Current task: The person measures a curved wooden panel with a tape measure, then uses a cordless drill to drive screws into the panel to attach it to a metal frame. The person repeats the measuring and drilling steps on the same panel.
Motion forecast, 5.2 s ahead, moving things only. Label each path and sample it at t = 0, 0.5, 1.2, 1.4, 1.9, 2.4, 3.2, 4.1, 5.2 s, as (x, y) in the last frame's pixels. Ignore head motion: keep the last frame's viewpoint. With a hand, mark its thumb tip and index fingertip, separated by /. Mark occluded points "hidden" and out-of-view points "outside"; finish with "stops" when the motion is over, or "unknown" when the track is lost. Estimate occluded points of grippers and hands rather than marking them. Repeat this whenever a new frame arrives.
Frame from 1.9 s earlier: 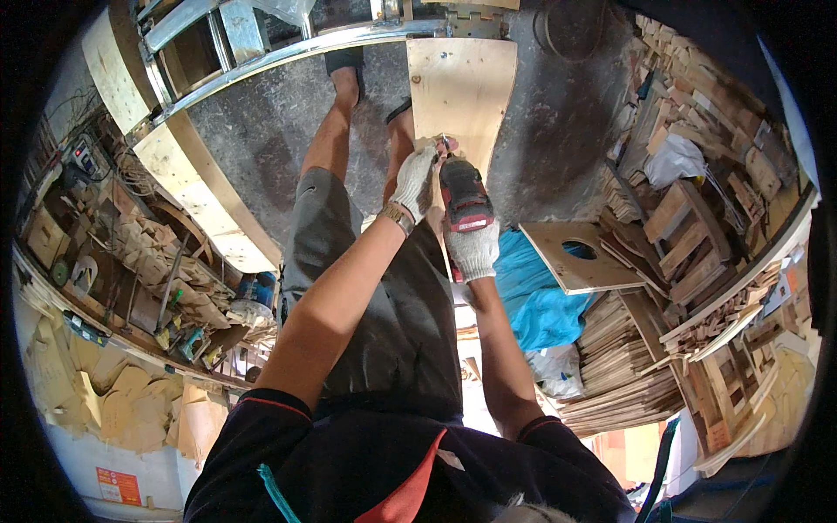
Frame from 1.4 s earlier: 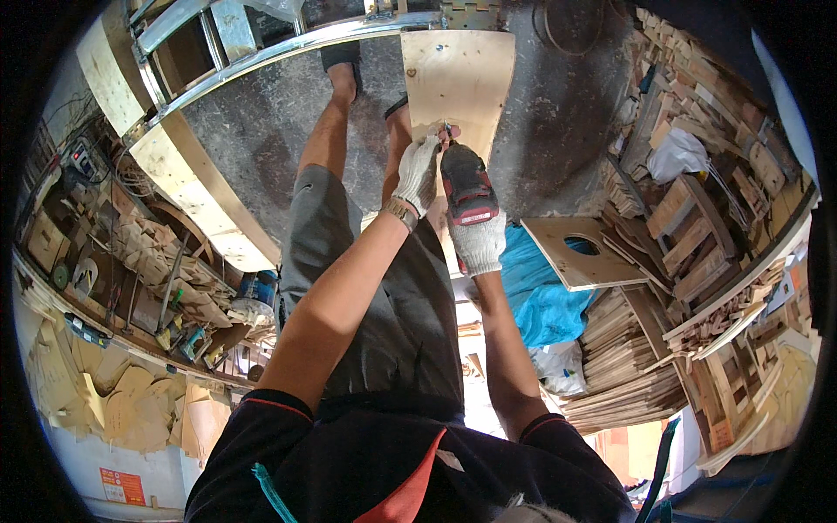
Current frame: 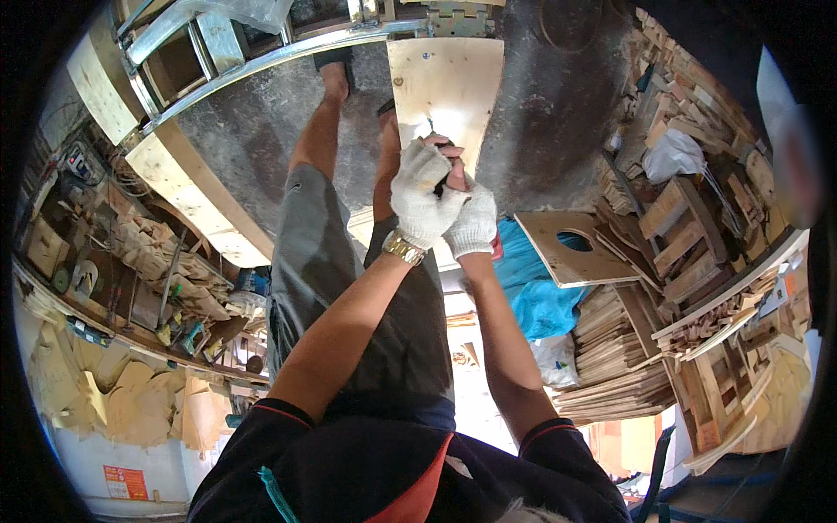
red and black cordless drill: (447, 177) (444, 168) (454, 180) (456, 183) (446, 182) (436, 172) (459, 230) (451, 242) (450, 232)
clear plastic bag with blue print: (249, 13) (249, 13) outside outside outside outside hidden hidden hidden
left hand: (463, 163)/(461, 158) (457, 163)/(456, 157) outside outside outside outside (407, 160)/(417, 157) (411, 180)/(424, 175) (412, 167)/(426, 167)
right hand: (439, 182)/(448, 178) (442, 176)/(448, 175) (470, 180)/(456, 166) (472, 183)/(456, 166) (440, 192)/(448, 175) (427, 179)/(449, 163) (450, 249)/(455, 227) (445, 248)/(443, 231) (433, 243)/(444, 221)

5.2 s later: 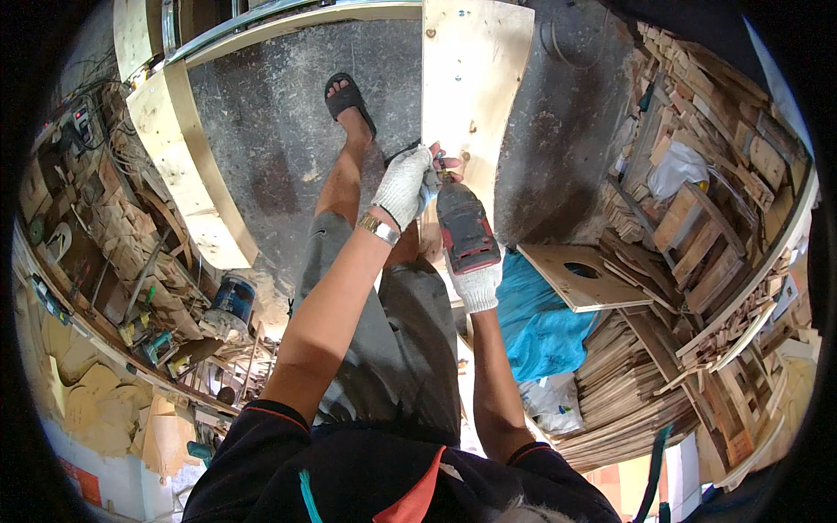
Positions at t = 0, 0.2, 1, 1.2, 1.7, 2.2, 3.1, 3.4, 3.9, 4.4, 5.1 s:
red and black cordless drill: (466, 229) (464, 228) (483, 162) (479, 191) (482, 186) (490, 185) (475, 187) (474, 185) (471, 174) (467, 186) (461, 196)
left hand: (429, 146)/(444, 150) (429, 146)/(440, 152) (455, 114)/(465, 113) (446, 135)/(457, 137) (448, 139)/(459, 140) (475, 159)/(473, 157) (493, 175)/(488, 176) (497, 175)/(490, 176) (490, 163)/(483, 164) (458, 120)/(448, 121) outside
right hand: (446, 241)/(459, 218) (452, 236)/(456, 219) (453, 185)/(471, 170) (456, 213)/(469, 204) (454, 211)/(473, 199) (463, 194)/(470, 201) (471, 187)/(467, 197) (467, 188)/(466, 194) (464, 180)/(469, 185) (455, 201)/(464, 195) (439, 209)/(454, 195)

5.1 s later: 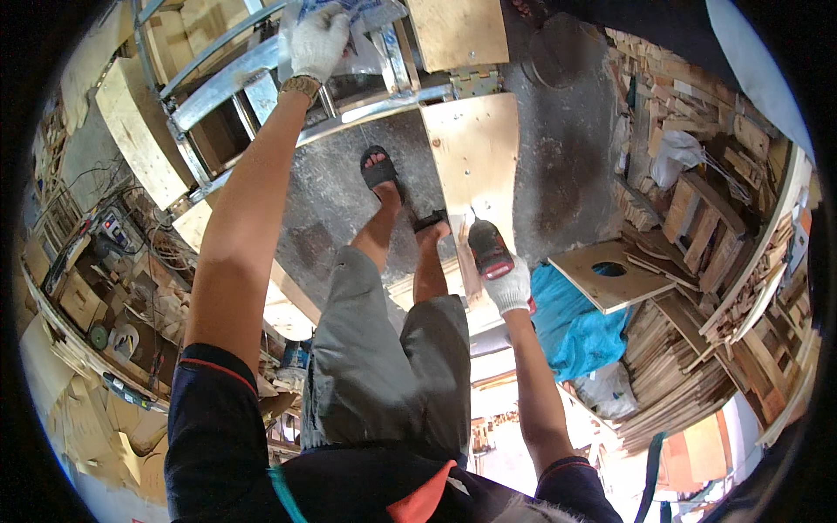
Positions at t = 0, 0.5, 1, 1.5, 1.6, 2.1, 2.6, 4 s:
clear plastic bag with blue print: (345, 26) (333, 40) (324, 37) (338, 38) (339, 41) (339, 41) (332, 40) (332, 45)
left hand: (341, 18)/(336, 12) (324, 16)/(316, 14) (318, 10)/(307, 2) (338, 8)/(320, 7) (348, 4)/(331, 2) (339, 16)/(331, 7) (317, 18)/(323, 6) (334, 18)/(324, 6)

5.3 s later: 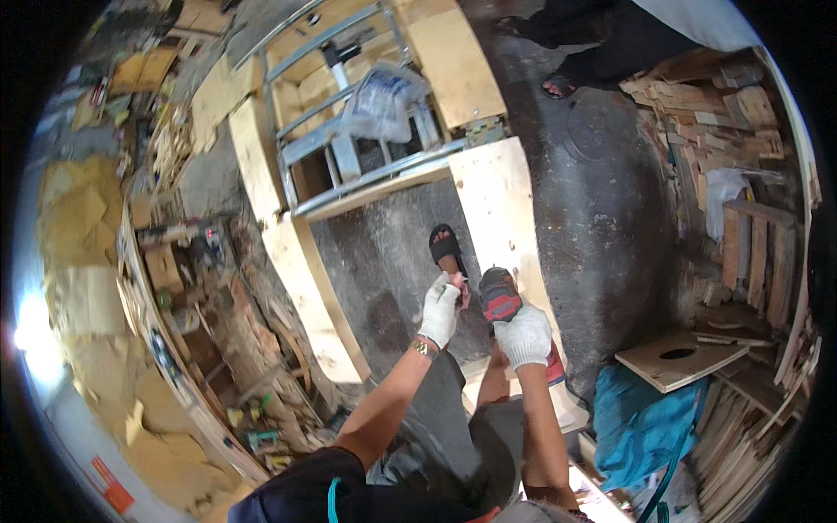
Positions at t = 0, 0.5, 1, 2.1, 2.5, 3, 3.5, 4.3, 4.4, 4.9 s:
red and black cordless drill: (500, 295) (574, 380) (540, 397) (536, 404) (529, 373) (530, 281) (542, 342) (540, 308) stops
left hand: (458, 278)/(464, 278) (510, 347)/(513, 342) (525, 348)/(532, 345) (510, 354)/(512, 353) (509, 329)/(509, 339) (503, 254)/(509, 251) (509, 316)/(518, 309) (509, 285)/(519, 276) (509, 282)/(519, 275) (502, 289)/(508, 286)
right hand: (501, 319)/(514, 308) (561, 398)/(572, 392) (523, 405)/(532, 395) (538, 408)/(532, 396) (526, 382)/(525, 368) (516, 306)/(532, 298) (526, 362)/(538, 354) (523, 328)/(538, 317) stops

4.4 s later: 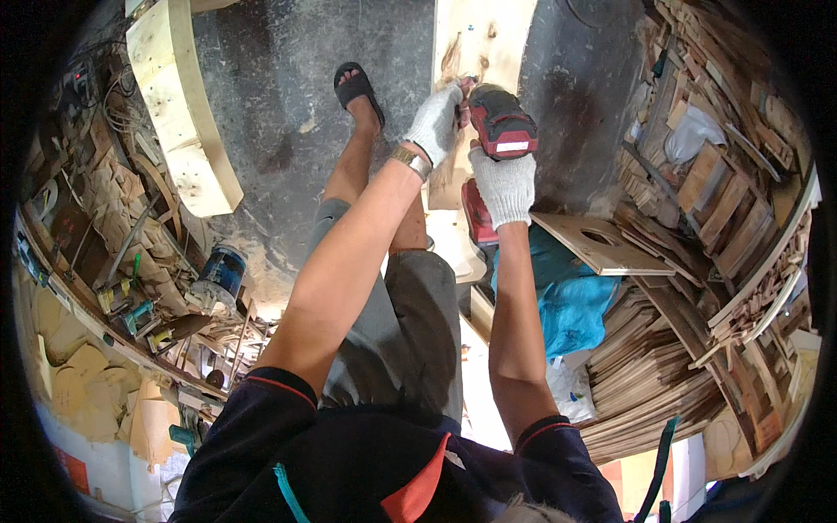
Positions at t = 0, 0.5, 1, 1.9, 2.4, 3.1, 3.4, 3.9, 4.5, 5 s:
red and black cordless drill: (502, 124) (505, 123) (521, 126) (496, 118) (490, 110) (485, 114) (499, 180) (484, 215) (478, 217) (485, 190)
left hand: (460, 85)/(475, 81) (466, 82)/(472, 82) (538, 119)/(525, 108) (519, 105)/(500, 107) (512, 96)/(496, 100) (407, 116)/(409, 112) (436, 124)/(428, 125) (446, 133)/(454, 132) (453, 141)/(470, 144) (447, 123)/(460, 118)
right hand: (473, 144)/(492, 135) (478, 147)/(495, 135) (524, 122)/(530, 112) (513, 108)/(491, 143) (493, 123)/(497, 142) (481, 142)/(496, 138) (477, 201)/(490, 194) (449, 237)/(478, 207) (444, 243)/(472, 218) (457, 199)/(480, 178)

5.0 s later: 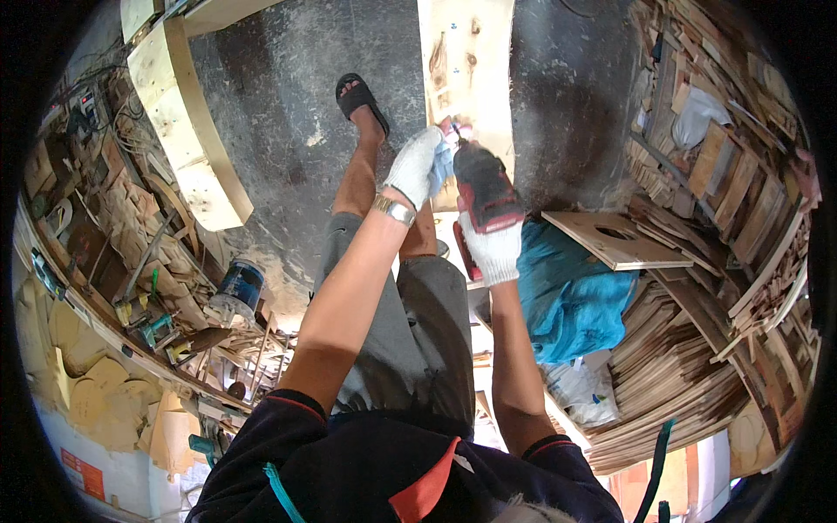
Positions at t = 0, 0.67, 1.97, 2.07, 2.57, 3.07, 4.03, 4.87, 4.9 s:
red and black cordless drill: (487, 188) (485, 196) (489, 177) (488, 175) (480, 170) (475, 167) (471, 171) (455, 192) (456, 193)
left hand: (442, 124)/(457, 119) (443, 150)/(456, 146) (448, 134)/(461, 130) (443, 136)/(456, 131) (492, 155)/(483, 154) (487, 151)/(480, 153) (453, 125)/(446, 127) unknown
right hand: (458, 200)/(481, 177) (458, 221)/(479, 201) (461, 199)/(480, 186) (467, 195)/(480, 190) (486, 159)/(475, 184) (478, 164)/(479, 181) (465, 182)/(479, 176) (445, 219)/(476, 195) (445, 219)/(476, 194)

